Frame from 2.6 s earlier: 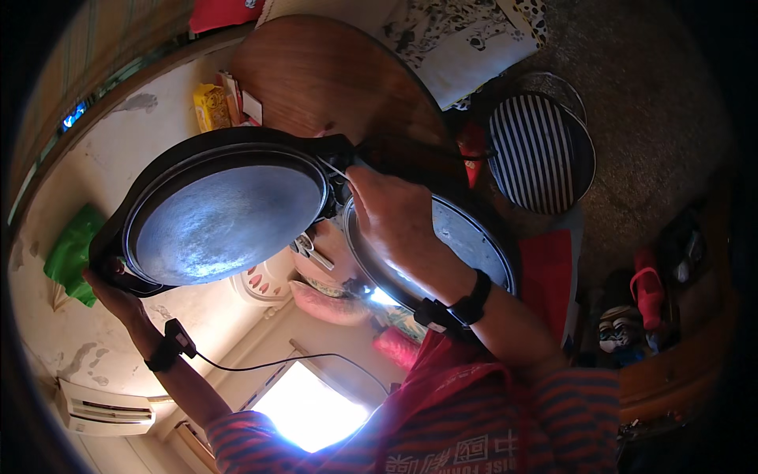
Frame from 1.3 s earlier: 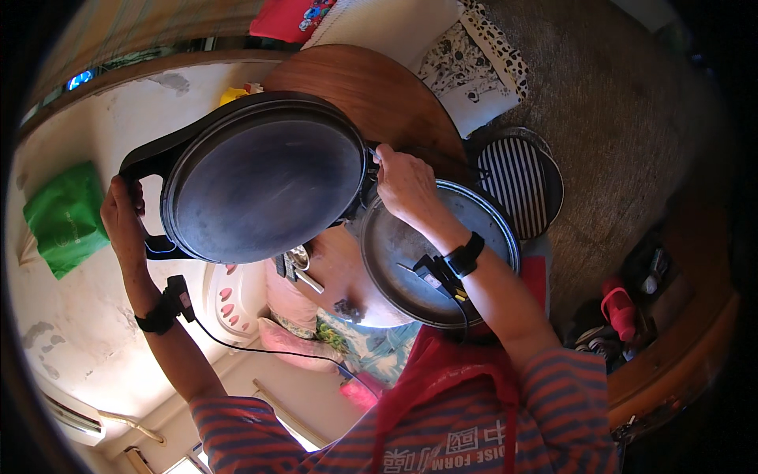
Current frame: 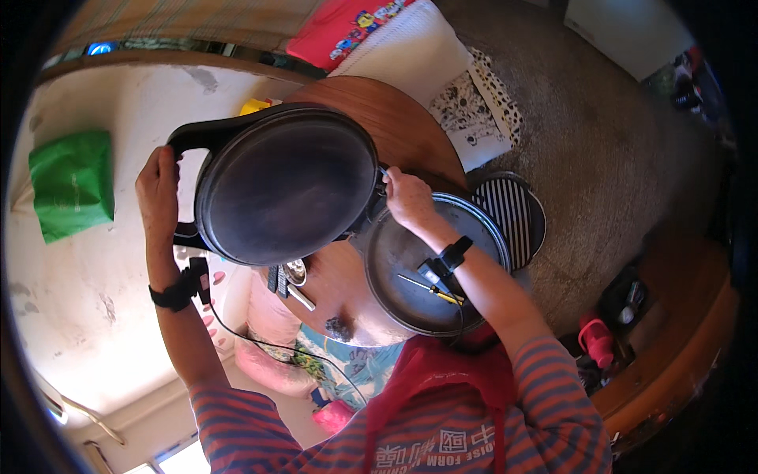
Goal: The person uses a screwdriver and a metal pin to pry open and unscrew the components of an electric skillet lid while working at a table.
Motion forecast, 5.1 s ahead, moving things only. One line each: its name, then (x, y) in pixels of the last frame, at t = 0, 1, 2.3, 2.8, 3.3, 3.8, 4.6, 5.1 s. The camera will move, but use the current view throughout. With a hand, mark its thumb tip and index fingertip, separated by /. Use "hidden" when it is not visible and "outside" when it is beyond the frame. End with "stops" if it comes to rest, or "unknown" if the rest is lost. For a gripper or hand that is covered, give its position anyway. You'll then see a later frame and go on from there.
black electric skillet with hinged lid: (284, 186) (269, 205) (270, 186) (249, 198) (243, 203) (276, 193) (272, 201) (306, 195)
left hand: (165, 145)/(177, 161) (127, 169)/(147, 177) (168, 174)/(178, 177) (177, 169)/(180, 172) (182, 161)/(185, 166) (191, 144)/(190, 158) (197, 172)/(195, 158) (451, 285)/(432, 291)
right hand: (388, 180)/(390, 180) (389, 174)/(390, 171) (391, 155)/(399, 147) (383, 126)/(391, 125) (378, 120)/(388, 117) (363, 147)/(391, 115) stops

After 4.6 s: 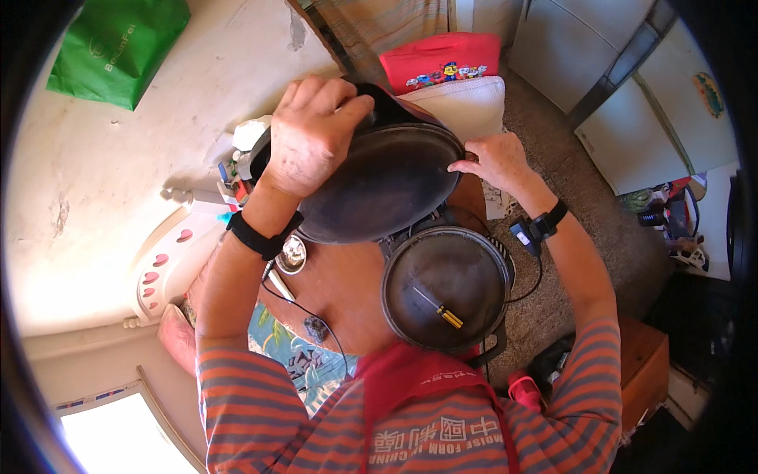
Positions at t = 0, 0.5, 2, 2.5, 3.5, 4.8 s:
black electric skillet with hinged lid: (373, 180) (373, 188) (377, 194) (380, 200) (378, 203) (388, 207)
yellow and black screwdriver: (441, 309) (444, 306) (345, 160) (361, 183) (368, 184) (379, 202)
left hand: (342, 114)/(364, 102) (449, 305)/(427, 308) (318, 176)/(318, 151) (328, 200)/(332, 173) (333, 195)/(346, 168) (350, 213)/(335, 209)
right hand: (453, 170)/(478, 156) (456, 170)/(479, 159) (448, 180)/(475, 168) (451, 184)/(466, 171) (464, 158)/(468, 159) (451, 169)/(470, 165)

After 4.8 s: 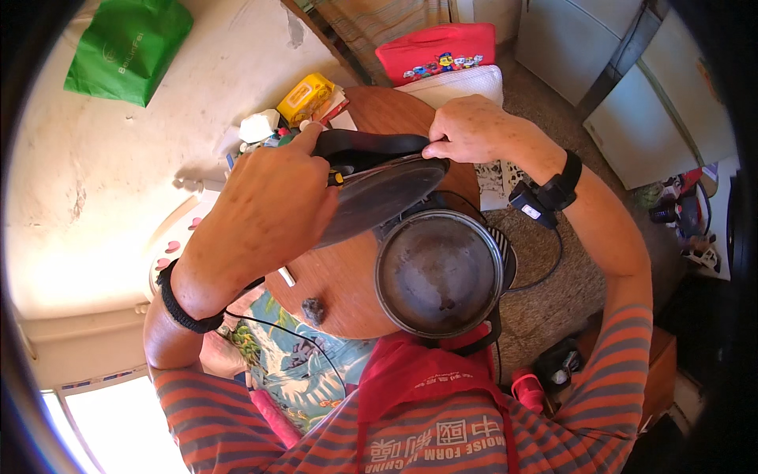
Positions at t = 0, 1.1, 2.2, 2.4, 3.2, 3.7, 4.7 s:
black electric skillet with hinged lid: (370, 190) (387, 194) (369, 208) (369, 208) (369, 208) (379, 208) (361, 207)
yellow and black screwdriver: (340, 178) hidden hidden hidden (439, 129) (487, 132) (480, 138)
thin metal pin: hidden hidden (481, 160) (456, 257) (421, 312) stops
left hand: (319, 190)/(307, 187) (371, 167)/(357, 166) (412, 150)/(421, 131) (416, 151)/(423, 130) (422, 177)/(414, 113) (369, 186)/(350, 170) (343, 172)/(329, 159)
right hand: (431, 153)/(452, 149) (435, 153)/(456, 152) (466, 153)/(482, 160) (468, 233)/(471, 239) (405, 156)/(414, 158) (469, 121)/(454, 140) (453, 128)/(446, 144)

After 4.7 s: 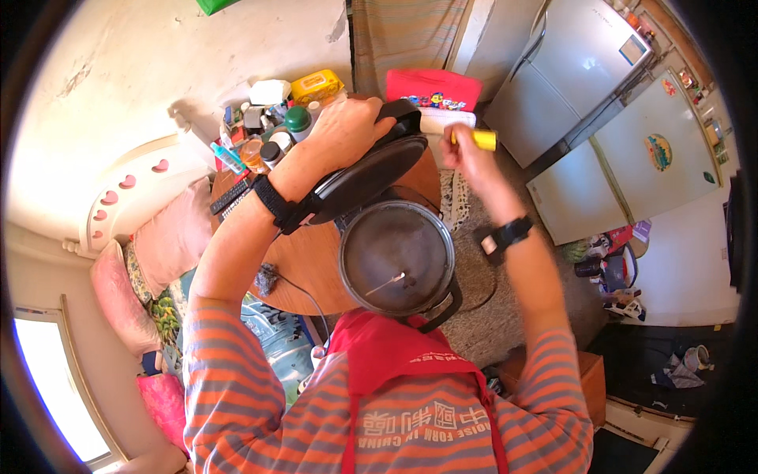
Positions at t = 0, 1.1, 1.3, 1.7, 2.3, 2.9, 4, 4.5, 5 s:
black electric skillet with hinged lid: (365, 169) (358, 168) (361, 171) (362, 173) (352, 168) (357, 170) (354, 168) (355, 163) (353, 155)
yellow and black screwdriver: (471, 139) (445, 126) (442, 117) (426, 131) (425, 128) (424, 125) (434, 117) (427, 109) (425, 104)
left hand: (388, 122)/(375, 114) (376, 115)/(357, 113) (378, 117)/(359, 115) (382, 122)/(363, 119) (360, 106)/(345, 97) (369, 117)/(353, 109) (361, 118)/(350, 107) (360, 111)/(357, 93) (356, 175)/(352, 142)
right hand: (455, 128)/(447, 137) (451, 143)/(442, 129) (445, 133)/(452, 115) (432, 132)/(436, 128) (423, 131)/(432, 127) (419, 134)/(435, 124) (442, 117)/(446, 111) (435, 101)/(431, 99) (429, 97)/(430, 92)

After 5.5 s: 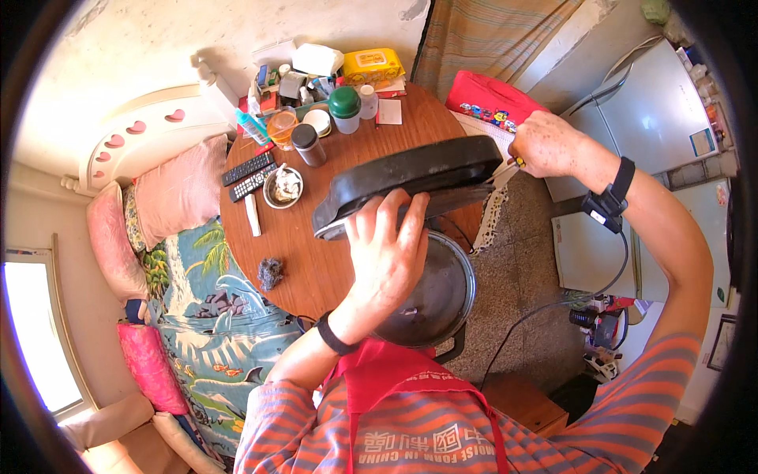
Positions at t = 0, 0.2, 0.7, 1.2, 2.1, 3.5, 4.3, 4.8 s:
black electric skillet with hinged lid: (409, 187) (416, 203) (413, 218) (450, 222) (442, 210) (446, 204) (425, 221) (391, 201)
yellow and black screwdriver: (515, 162) (519, 180) (513, 204) (518, 189) (488, 206) (488, 186) (474, 214) (462, 190)
left hand: (416, 232)/(423, 195) (416, 252)/(426, 215) (403, 272)/(411, 235) (433, 212)/(406, 178) (395, 214)/(380, 189) (412, 212)/(372, 175) (392, 239)/(329, 207) (313, 184)/(274, 147)
right hand: (526, 159)/(525, 155) (532, 175)/(532, 172) (530, 200)/(534, 196) (524, 189)/(533, 182) (489, 210)/(495, 210) (501, 181)/(500, 178) (481, 214)/(483, 217) (473, 189)/(475, 188)

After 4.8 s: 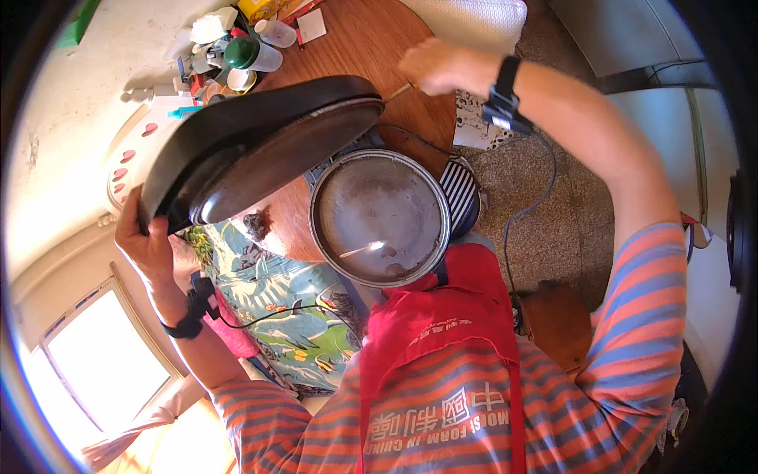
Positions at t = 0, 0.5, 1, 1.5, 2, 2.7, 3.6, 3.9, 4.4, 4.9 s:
black electric skillet with hinged lid: (278, 150) (264, 129) (262, 140) (244, 132) (251, 126) (269, 114) (295, 99) (292, 101) (248, 135) (260, 118)
yellow and black screwdriver: (407, 87) (393, 89) (386, 99) (358, 120) (359, 136) (380, 130) (454, 96) (463, 100) (450, 106) (490, 82)
left hand: (158, 206)/(142, 182) (118, 150)/(136, 134) (110, 167)/(121, 149) (98, 118)/(118, 120) (106, 109)/(126, 110) (141, 87)/(148, 95) (266, 145)/(247, 128) (284, 152)/(265, 134) (170, 60)/(165, 44) (182, 60)/(184, 47)
right hand: (424, 81)/(428, 78) (393, 98)/(412, 91) (392, 103)/(405, 102) (374, 123)/(375, 123) (365, 144)/(369, 147) (367, 136)/(389, 141) (440, 109)/(438, 85) (456, 115)/(457, 92) (439, 116)/(439, 97) (476, 95)/(493, 89)

